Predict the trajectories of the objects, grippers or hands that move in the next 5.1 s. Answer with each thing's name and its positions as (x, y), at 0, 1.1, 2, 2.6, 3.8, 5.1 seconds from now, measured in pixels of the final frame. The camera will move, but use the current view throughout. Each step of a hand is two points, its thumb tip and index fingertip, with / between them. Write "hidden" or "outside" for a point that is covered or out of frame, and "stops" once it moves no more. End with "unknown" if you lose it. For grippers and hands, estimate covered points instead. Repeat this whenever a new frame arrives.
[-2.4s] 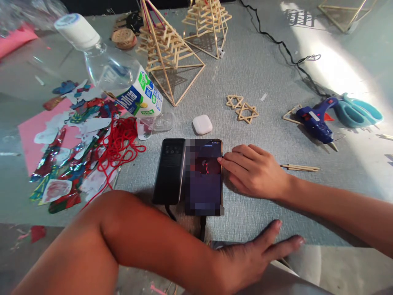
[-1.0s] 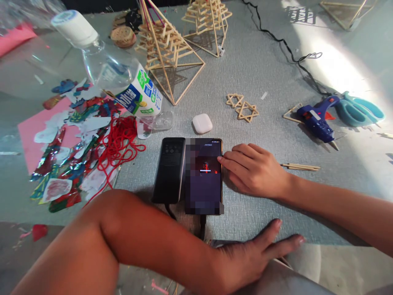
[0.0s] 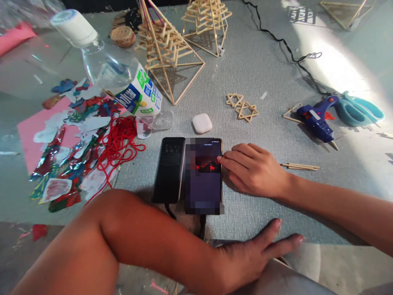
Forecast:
left hand: (256, 269)/(271, 252) (257, 269)/(278, 257) (257, 267)/(272, 252) (256, 267)/(272, 251) (257, 266)/(276, 254) (252, 267)/(272, 256)

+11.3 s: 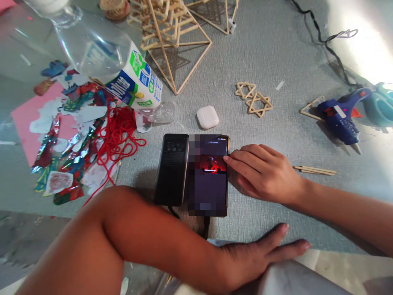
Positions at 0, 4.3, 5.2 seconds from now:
left hand: (248, 255)/(265, 248) (239, 233)/(243, 204) (255, 259)/(283, 253)

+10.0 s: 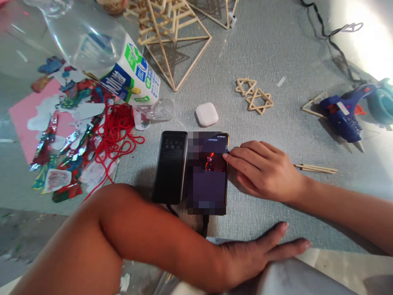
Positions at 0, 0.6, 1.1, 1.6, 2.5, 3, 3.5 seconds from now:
left hand: (255, 247)/(277, 228) (254, 261)/(281, 250) (255, 261)/(282, 251) (256, 262)/(282, 251) (254, 257)/(279, 251) (240, 204)/(234, 190) (240, 218)/(240, 199)

